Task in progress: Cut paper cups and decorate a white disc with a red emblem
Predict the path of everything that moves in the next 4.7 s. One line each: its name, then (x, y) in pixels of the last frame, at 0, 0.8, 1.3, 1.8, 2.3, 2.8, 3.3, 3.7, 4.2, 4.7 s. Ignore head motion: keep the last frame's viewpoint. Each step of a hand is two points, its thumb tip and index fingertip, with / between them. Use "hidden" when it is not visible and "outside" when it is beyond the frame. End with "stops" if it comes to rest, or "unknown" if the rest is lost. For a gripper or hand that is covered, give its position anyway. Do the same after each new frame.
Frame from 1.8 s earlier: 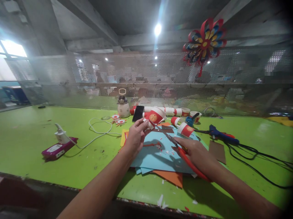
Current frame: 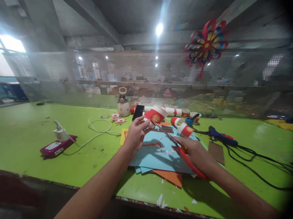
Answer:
left hand: (151, 120)/(147, 117) (152, 122)/(152, 118) (152, 122)/(150, 116) (152, 122)/(152, 118) (153, 122)/(153, 118) (152, 122)/(151, 117) (154, 124)/(152, 117) (151, 121)/(151, 116) (153, 123)/(153, 121) (153, 124)/(153, 120)

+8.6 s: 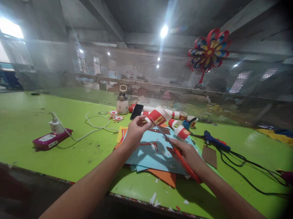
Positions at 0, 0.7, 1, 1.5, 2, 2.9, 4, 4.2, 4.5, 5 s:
left hand: (153, 123)/(149, 118) (152, 121)/(152, 119) (153, 123)/(152, 118) (150, 119)/(150, 118) (152, 121)/(150, 117) (152, 121)/(150, 117) (151, 121)/(149, 117) (151, 120)/(148, 117) (149, 119)/(147, 116) (151, 121)/(148, 117)

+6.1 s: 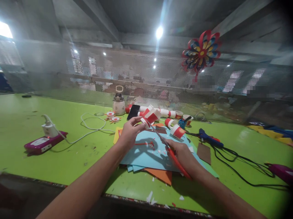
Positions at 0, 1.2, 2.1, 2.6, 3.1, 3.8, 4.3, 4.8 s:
red-handled scissors: (169, 150) (170, 145) (165, 149) (165, 149) (167, 148) (173, 148) (176, 153) (177, 153)
red and white paper cup: (151, 116) (155, 128) stops
left hand: (148, 123)/(144, 119) (150, 126)/(147, 117) (150, 126)/(147, 117) (150, 126)/(145, 116) (147, 120)/(143, 115) (150, 123)/(147, 118) (152, 125)/(151, 121) (153, 126)/(152, 121)
right hand: (167, 149)/(158, 145) (164, 144)/(164, 142) (159, 147)/(158, 142) (163, 149)/(159, 148) (163, 148)/(158, 143) (164, 149)/(167, 146) (168, 154)/(168, 148) (171, 152)/(168, 147)

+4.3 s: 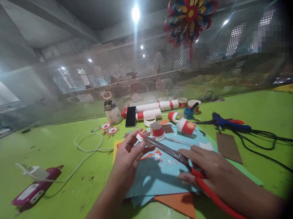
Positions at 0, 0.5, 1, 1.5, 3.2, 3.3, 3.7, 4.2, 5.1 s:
left hand: (146, 141)/(145, 131) (147, 141)/(147, 132) (148, 142)/(144, 131) (148, 142)/(144, 131) (146, 141)/(141, 129) (147, 141)/(140, 128) (148, 142)/(145, 131) (142, 137)/(142, 130) (139, 136)/(145, 133)
right hand: (179, 174)/(177, 160) (182, 171)/(177, 158) (180, 172)/(176, 155) (182, 171)/(178, 157) (180, 172)/(177, 163) (181, 168)/(175, 159) (179, 170)/(181, 174) unknown

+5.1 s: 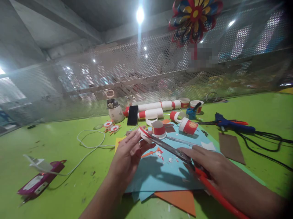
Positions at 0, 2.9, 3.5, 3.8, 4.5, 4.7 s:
left hand: (142, 132)/(147, 130) (148, 138)/(145, 125) (146, 136)/(142, 123) (147, 137)/(143, 124) (149, 138)/(143, 124) (146, 135)/(142, 122)
right hand: (193, 167)/(175, 155) (188, 173)/(175, 159) (190, 175)/(176, 160) (189, 169)/(176, 159) (190, 173)/(178, 162) (190, 171)/(178, 161)

